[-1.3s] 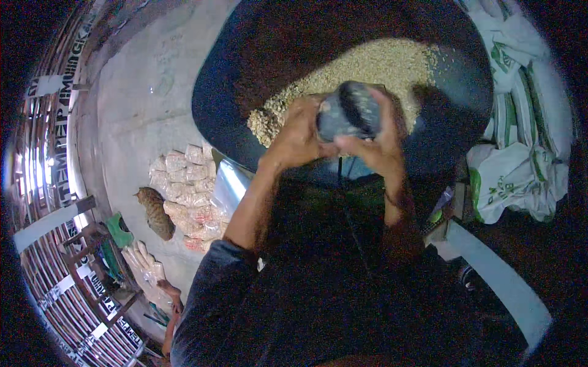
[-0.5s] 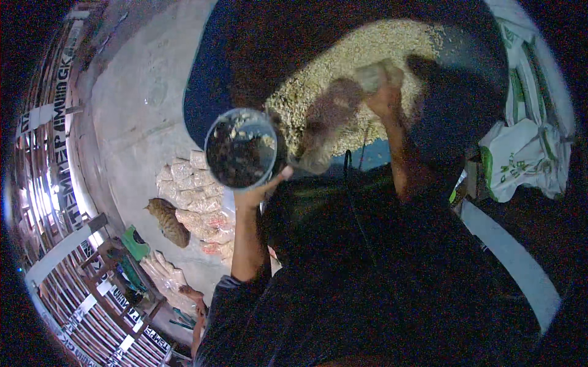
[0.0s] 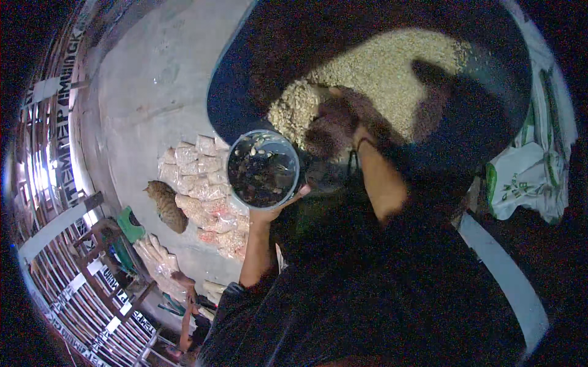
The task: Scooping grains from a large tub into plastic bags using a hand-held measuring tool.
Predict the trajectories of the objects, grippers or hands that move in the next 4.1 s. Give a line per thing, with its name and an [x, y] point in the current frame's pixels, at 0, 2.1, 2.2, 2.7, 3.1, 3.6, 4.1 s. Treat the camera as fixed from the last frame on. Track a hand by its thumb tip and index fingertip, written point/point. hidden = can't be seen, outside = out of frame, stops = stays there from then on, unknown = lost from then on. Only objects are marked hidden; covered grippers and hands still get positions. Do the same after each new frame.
gray plastic funnel: [264, 170] [326, 132] [320, 134] [322, 115] [364, 108] [402, 86] [421, 43]
translucent measuring cup: [322, 95] [348, 72] [323, 76] [370, 75] [404, 88] hidden hidden
clear plastic bag: [322, 174] hidden hidden hidden hidden [388, 146] [406, 107]
left hand: [304, 188]/[288, 170] [343, 147]/[320, 108] [335, 150]/[310, 112] [350, 137]/[322, 104] [375, 126]/[368, 93] [413, 115]/[399, 70] [435, 80]/[422, 49]
right hand: [340, 101]/[338, 92] [360, 77]/[364, 63] [339, 70]/[340, 58] [394, 96]/[380, 86] [404, 116]/[428, 72] [449, 113]/[471, 84] [431, 111]/[430, 101]

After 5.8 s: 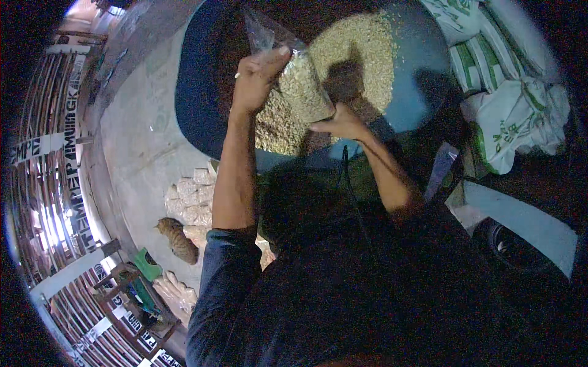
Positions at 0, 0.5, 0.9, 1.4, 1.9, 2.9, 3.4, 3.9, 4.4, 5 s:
clear plastic bag: [296, 81] [293, 114] [294, 122] [288, 132] [289, 165] [279, 120] [200, 233] [184, 239] hidden hidden
clear plastic bag: hidden hidden hidden hidden hidden hidden hidden hidden [232, 190] [258, 143]
left hand: [287, 48]/[288, 49] [280, 56]/[284, 63] [286, 57]/[283, 64] [277, 80]/[278, 85] [293, 134]/[299, 129] [247, 120]/[257, 114] [182, 228]/[187, 224] [199, 227]/[200, 226] [227, 190]/[230, 185] [231, 192]/[235, 192]
right hand: [325, 117]/[325, 100] [328, 132]/[299, 77] [327, 149]/[269, 119] [316, 151]/[269, 128] [293, 122]/[288, 116] [303, 86]/[288, 68] [296, 66]/[299, 43] [275, 93]/[272, 72] [236, 187]/[227, 181] [265, 110]/[261, 111]

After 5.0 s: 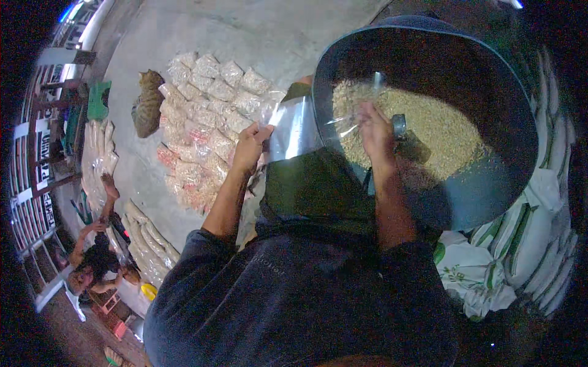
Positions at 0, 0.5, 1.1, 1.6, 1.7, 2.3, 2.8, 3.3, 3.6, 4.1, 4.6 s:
gray plastic funnel: [398, 128] [395, 127] [391, 127] [427, 132] [430, 131] [443, 153] [444, 171] [433, 171] [443, 144] [366, 86] [349, 117]
translucent measuring cup: [415, 149] [415, 149] [415, 149] [415, 149] [415, 149] [415, 149] hidden hidden hidden [410, 146] [404, 108]
clear plastic bag: [335, 115] [405, 124] [383, 118] [397, 149] [398, 148] [388, 113] [416, 142] [405, 172] [416, 163] [383, 132] [379, 137]
left hand: [272, 126]/[274, 129] [389, 130]/[390, 95] [362, 104]/[362, 93] [402, 137]/[404, 132] [410, 137]/[410, 135] [386, 97]/[386, 89] [428, 142]/[428, 138] [416, 157]/[417, 144] [434, 164]/[438, 145] [378, 128]/[373, 101] [360, 150]/[354, 111]
right hand: [373, 104]/[366, 99] [449, 134]/[444, 133] [394, 127]/[388, 127] [405, 148]/[417, 143] [412, 151]/[421, 148] [438, 171]/[446, 163] [444, 191]/[471, 173] [421, 178]/[458, 172] [436, 165]/[464, 152] [405, 145]/[427, 139] [393, 102]/[407, 96]

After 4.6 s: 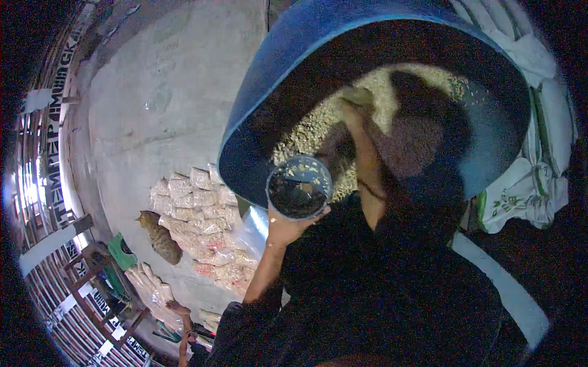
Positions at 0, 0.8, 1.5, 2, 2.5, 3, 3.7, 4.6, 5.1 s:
gray plastic funnel: [300, 188] [349, 134] [392, 118] [326, 187] [318, 162] [368, 137] [390, 93] [344, 70] [372, 112]
translucent measuring cup: [356, 99] [393, 122] [467, 99] [329, 120] [363, 115] [410, 124] hidden [404, 128] [404, 128]
clear plastic bag: [339, 184] [341, 188] hidden hidden hidden hidden [401, 190] [413, 169] [383, 197]
left hand: [328, 212]/[300, 176] [361, 161]/[349, 138] [412, 161]/[396, 112] [337, 211]/[322, 178] [342, 189]/[316, 160] [391, 169]/[382, 129] [425, 164]/[424, 116] [425, 136]/[371, 82] [397, 182]/[393, 171]
right hand: [340, 110]/[349, 91] [396, 145]/[404, 131] [448, 111]/[493, 100] [333, 133]/[334, 114] [384, 130]/[371, 121] [409, 180]/[434, 130] [460, 183]/[478, 163] [436, 153]/[431, 141] [397, 181]/[396, 166]

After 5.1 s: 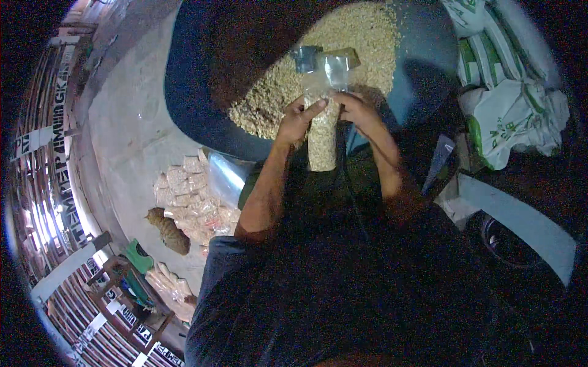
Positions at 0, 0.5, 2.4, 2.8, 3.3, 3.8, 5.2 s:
clear plastic bag: [322, 124] [326, 130] [375, 123] [373, 128] [378, 117] [372, 95] [153, 196]
left hand: [326, 102]/[324, 97] [330, 108]/[323, 108] [372, 98]/[373, 83] [386, 93]/[383, 91] [387, 81]/[383, 97] [355, 117]/[339, 82] [209, 187]/[223, 182]
right hand: [332, 105]/[328, 93] [336, 96]/[337, 92] [388, 160]/[361, 131] [391, 107]/[390, 100] [412, 84]/[402, 80] [379, 82]/[378, 77] [251, 123]/[245, 112]

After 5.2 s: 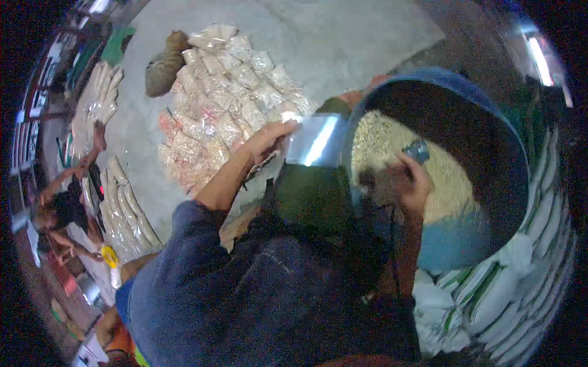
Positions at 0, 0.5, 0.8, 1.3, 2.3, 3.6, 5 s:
gray plastic funnel: [416, 152] [416, 152] [416, 152] [416, 152] [403, 149] [450, 215] [407, 143]
clear plastic bag: hidden [312, 139] [353, 127] [385, 154] [376, 144] [412, 178] [403, 176]
left hand: [294, 121]/[298, 131] [306, 130]/[307, 130] [298, 120]/[288, 109] [339, 145]/[335, 110] [358, 128]/[362, 124] [425, 172]/[423, 170] [402, 177]/[400, 135]
right hand: [396, 164]/[398, 152] [333, 138]/[333, 137] [377, 133]/[372, 131] [421, 158]/[419, 151] [406, 158]/[412, 152] [442, 229]/[459, 212] [418, 171]/[438, 177]

